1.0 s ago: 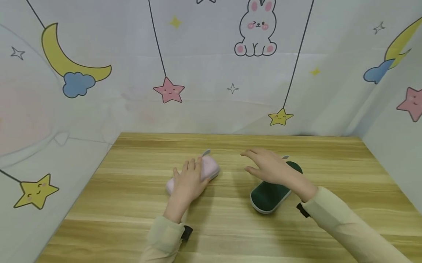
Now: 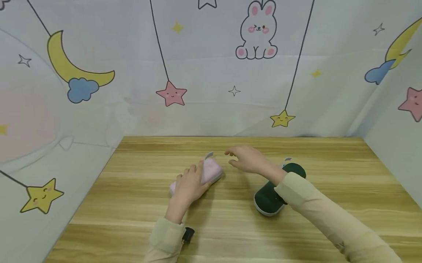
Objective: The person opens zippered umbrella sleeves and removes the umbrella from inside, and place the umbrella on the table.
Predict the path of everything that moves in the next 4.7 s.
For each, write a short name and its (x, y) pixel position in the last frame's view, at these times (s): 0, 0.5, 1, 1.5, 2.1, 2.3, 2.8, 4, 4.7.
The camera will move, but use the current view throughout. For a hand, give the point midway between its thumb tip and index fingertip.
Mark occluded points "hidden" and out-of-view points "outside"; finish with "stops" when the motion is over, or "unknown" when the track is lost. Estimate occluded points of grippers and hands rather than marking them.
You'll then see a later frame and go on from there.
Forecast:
right hand: (222, 158) (223, 158) (217, 157) (214, 158) (207, 160) stops

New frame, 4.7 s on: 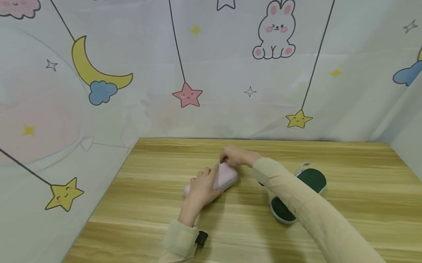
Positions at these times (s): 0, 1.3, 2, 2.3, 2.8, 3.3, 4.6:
right hand: (219, 161) (219, 161) (222, 161) (223, 161) (225, 161) (227, 162) (230, 163)

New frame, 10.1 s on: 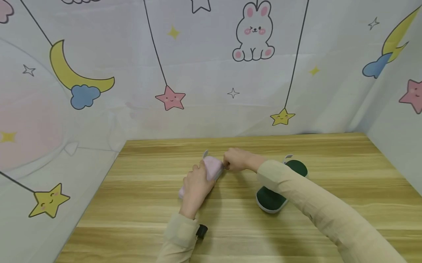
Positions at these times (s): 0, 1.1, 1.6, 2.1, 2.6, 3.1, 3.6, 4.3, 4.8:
left hand: (204, 171) (204, 170) (206, 170) (209, 173) (205, 189) (203, 190) (203, 190) (205, 190) (206, 189)

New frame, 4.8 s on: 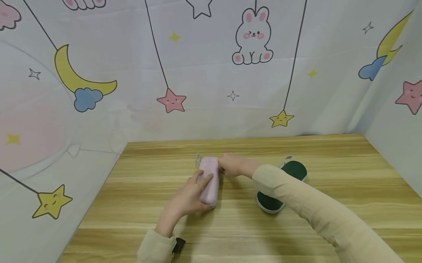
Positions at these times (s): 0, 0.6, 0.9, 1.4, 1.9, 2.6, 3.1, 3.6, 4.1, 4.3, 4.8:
right hand: (221, 170) (222, 172) (222, 173) (222, 173) (222, 176) (221, 179) (221, 179) (222, 180) (223, 182) stops

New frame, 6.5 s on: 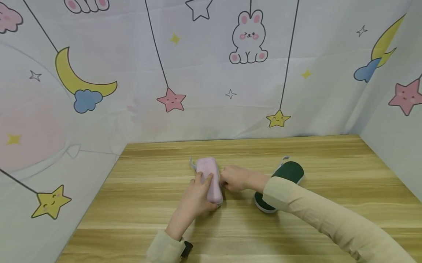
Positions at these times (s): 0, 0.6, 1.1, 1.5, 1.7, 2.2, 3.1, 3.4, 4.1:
right hand: (224, 186) (223, 189) (224, 189) (224, 191) (224, 192) (226, 191) (227, 192) stops

